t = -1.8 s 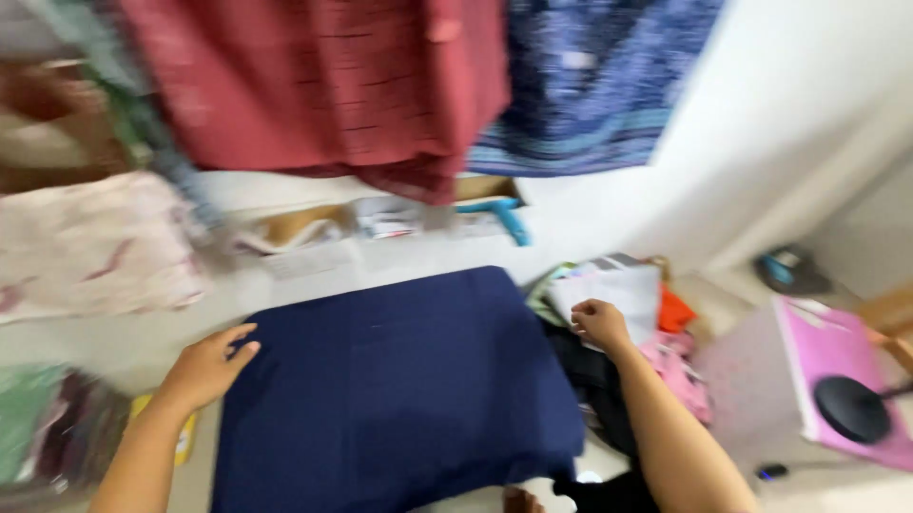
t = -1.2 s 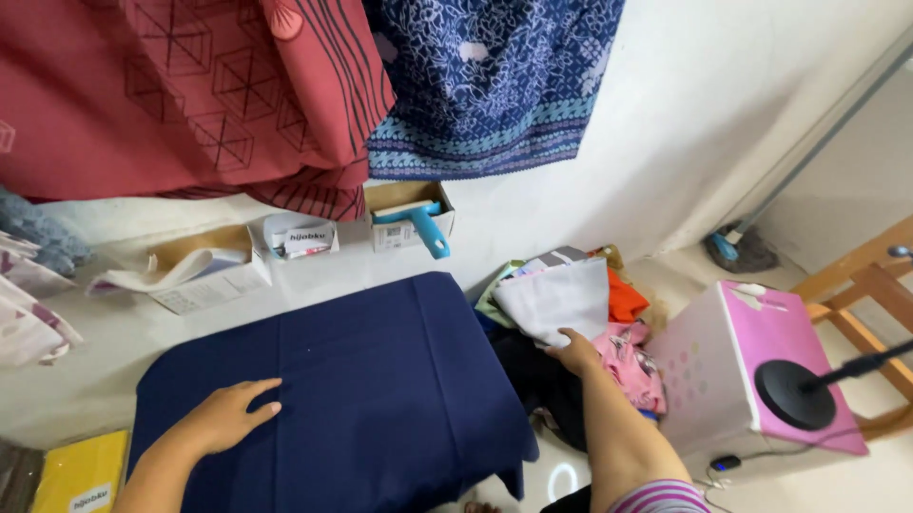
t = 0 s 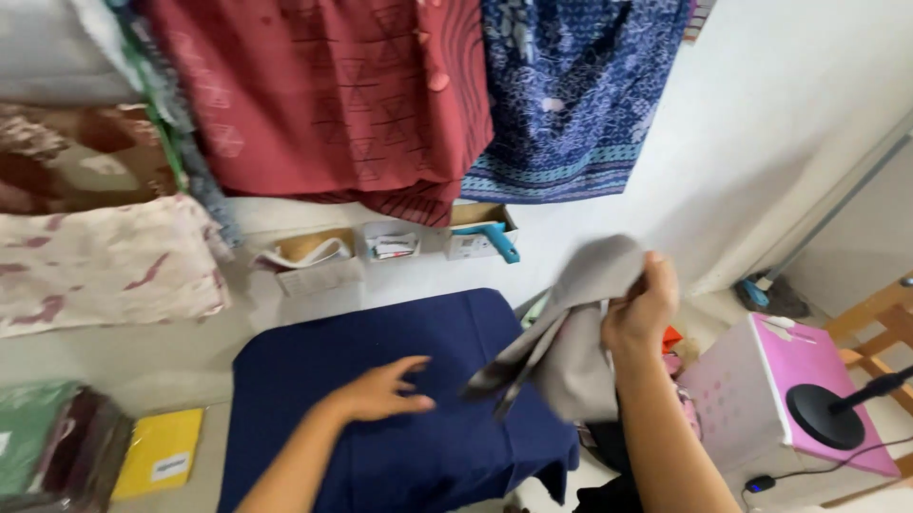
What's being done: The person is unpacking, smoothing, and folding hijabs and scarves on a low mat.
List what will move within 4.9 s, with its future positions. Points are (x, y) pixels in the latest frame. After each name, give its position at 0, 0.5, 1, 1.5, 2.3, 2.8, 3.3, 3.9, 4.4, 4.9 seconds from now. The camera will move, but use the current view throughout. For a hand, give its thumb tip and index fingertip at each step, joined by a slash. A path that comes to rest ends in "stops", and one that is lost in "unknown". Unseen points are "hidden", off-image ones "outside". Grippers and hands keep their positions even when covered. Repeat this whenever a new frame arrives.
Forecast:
grey floral scarf with striped border: (573, 331) (410, 399) (403, 410) (403, 352) (367, 391) (360, 387) (387, 388) (414, 373) (446, 352) (387, 402)
left hand: (427, 407)/(428, 360) (300, 360)/(294, 362) (318, 405)/(301, 373) (236, 331)/(251, 340) (181, 374)/(178, 381) (94, 380)/(100, 381) (272, 377)/(273, 367) (403, 418)/(399, 417) (365, 357)/(363, 362) (250, 379)/(242, 367)
right hand: (647, 257)/(652, 284) (487, 334)/(481, 320) (461, 389)/(485, 359) (493, 317)/(486, 319) (439, 486)/(402, 451) (519, 312)/(508, 295) (543, 339)/(530, 320) (552, 281)/(555, 281) (596, 283)/(593, 275) (556, 372)/(556, 371)

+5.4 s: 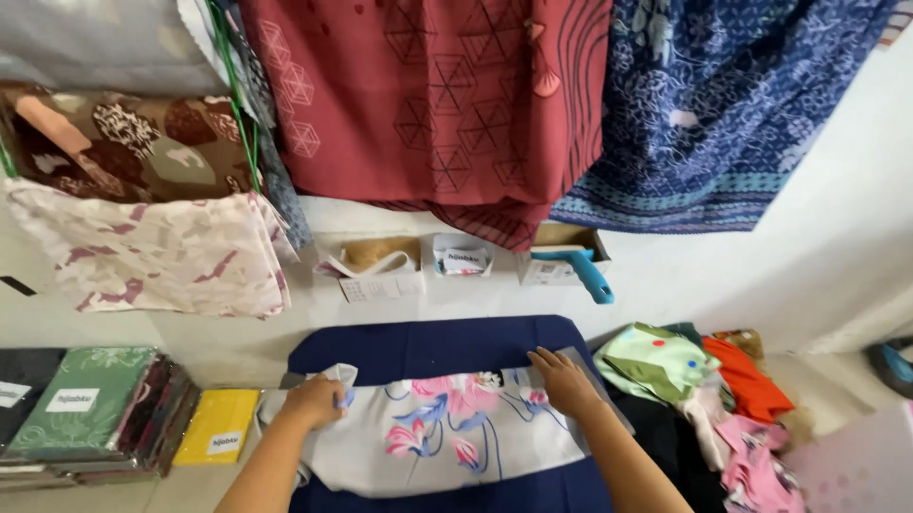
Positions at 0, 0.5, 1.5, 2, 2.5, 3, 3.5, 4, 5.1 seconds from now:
grey floral scarf with striped border: (435, 427) (443, 425) (453, 468) (452, 454) (451, 442) (463, 448) (470, 448) (475, 439) (446, 482)
left hand: (348, 413)/(342, 406) (323, 388)/(325, 389) outside (345, 437)/(340, 439) (355, 407)/(356, 387) (342, 413)/(341, 394) (350, 414)/(348, 392) (327, 350)/(326, 355) (511, 490)/(517, 474)
right hand: (555, 383)/(530, 351) (571, 360)/(576, 362) (656, 509)/outside (577, 380)/(570, 362) (580, 384)/(583, 375) (605, 388)/(599, 369) (614, 368)/(614, 368) (638, 331)/(633, 335) outside

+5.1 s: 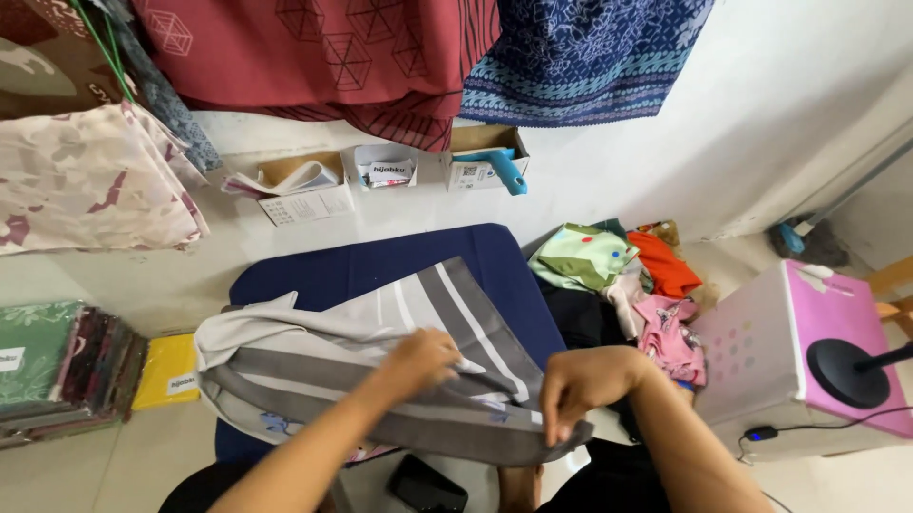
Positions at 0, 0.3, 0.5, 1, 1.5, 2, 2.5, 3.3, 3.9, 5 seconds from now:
grey floral scarf with striped border: (385, 373) (387, 369) (394, 359) (381, 360) (362, 347) (350, 348) (342, 343) (337, 341) (349, 329) (439, 283)
left hand: (452, 377)/(456, 363) (461, 343)/(459, 346) (408, 278)/(413, 277) (434, 350)/(415, 328) (387, 252)/(384, 258) (401, 238)/(411, 242) (388, 241)/(397, 244) (412, 255)/(413, 250) (391, 274)/(396, 253) (227, 266)/(224, 240)
right hand: (561, 442)/(548, 442) (556, 427)/(547, 425) (566, 416)/(557, 413) (527, 387)/(522, 386) (464, 296)/(463, 300) (401, 243)/(401, 224) (388, 242)/(388, 227) (428, 211)/(432, 213) (459, 207)/(459, 209) (702, 197)/(693, 199)

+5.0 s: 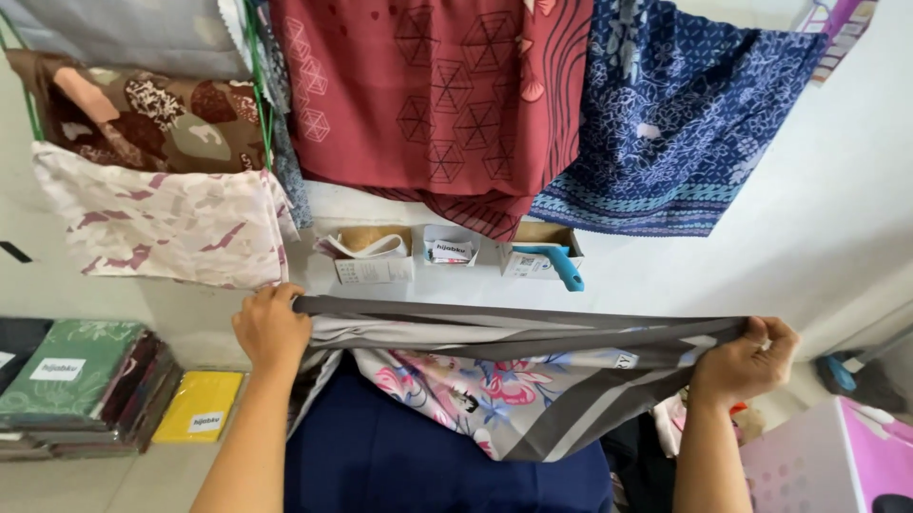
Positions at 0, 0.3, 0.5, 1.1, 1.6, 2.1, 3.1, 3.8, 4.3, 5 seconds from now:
grey floral scarf with striped border: (492, 368) (490, 397) (491, 383) (487, 388) (497, 373) (493, 366) (473, 381) (470, 395) (461, 402) (442, 417)
left hand: (295, 317)/(299, 293) (352, 362)/(361, 352) (331, 323)/(341, 317) (296, 328)/(319, 339) (339, 343)/(322, 298) (289, 284)/(288, 293) (285, 299)/(280, 308) (356, 426)/(356, 428) (282, 354)/(294, 354) (310, 433)/(323, 424)
right hand: (764, 325)/(755, 325) (746, 327)/(743, 330) (750, 333)/(747, 335) (754, 330)/(751, 334) (751, 326)/(748, 330) (787, 333)/(787, 336) (706, 327)/(705, 334) (706, 343)/(706, 352) (689, 332)/(689, 336) (668, 338)/(672, 347)

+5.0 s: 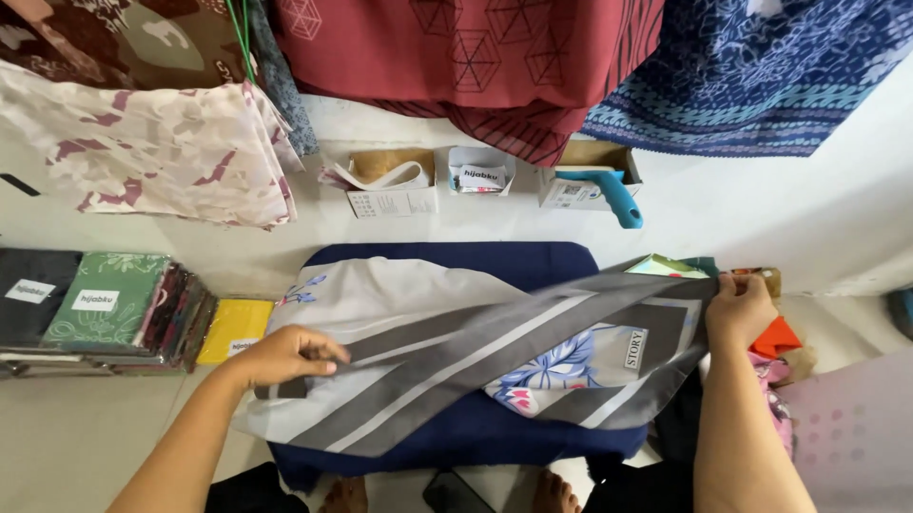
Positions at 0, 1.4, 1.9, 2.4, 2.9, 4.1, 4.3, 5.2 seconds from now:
grey floral scarf with striped border: (471, 353) (464, 346) (487, 340) (493, 329) (473, 341) (455, 325) (464, 316) (471, 355)
left hand: (336, 370)/(349, 361) (365, 444)/(364, 438) (264, 311)/(265, 307) (221, 267)/(227, 257) (331, 244)/(331, 243) (363, 261)/(373, 249) (313, 257)/(327, 241) (372, 411)/(378, 390)
right hand: (729, 273)/(732, 284) (712, 281)/(714, 289) (719, 269)/(717, 275) (791, 251)/(790, 252) (691, 227)/(695, 217) (539, 236)/(541, 242) (614, 218)/(618, 221) (619, 342)/(616, 345)

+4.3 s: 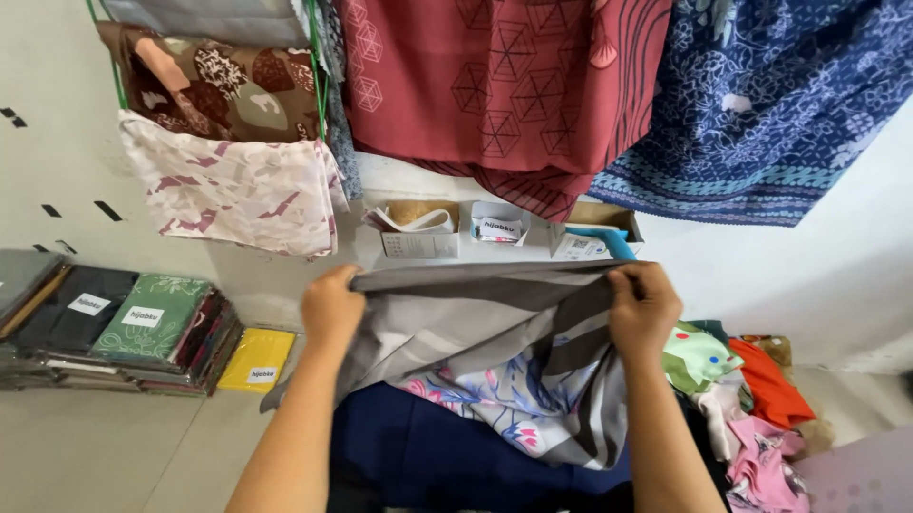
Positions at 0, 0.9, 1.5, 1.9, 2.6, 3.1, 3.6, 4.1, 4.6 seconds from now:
grey floral scarf with striped border: (478, 349) (481, 393) (483, 394) (484, 393) (482, 396) (485, 396) (482, 384) stops
left hand: (347, 287)/(361, 274) (383, 440)/(389, 422) (420, 378)/(420, 379) (396, 393)/(397, 396) (402, 374)/(398, 375) (405, 389)/(399, 389) (413, 354)/(408, 356) (395, 284)/(395, 279) (426, 305)/(425, 305)
right hand: (616, 269)/(620, 271) (624, 391)/(621, 394) (626, 386)/(624, 389) (622, 385)/(618, 387) (614, 384)/(615, 387) (619, 383)/(616, 389) (614, 387)/(611, 389) (614, 380)/(613, 381) (636, 387)/(629, 386)

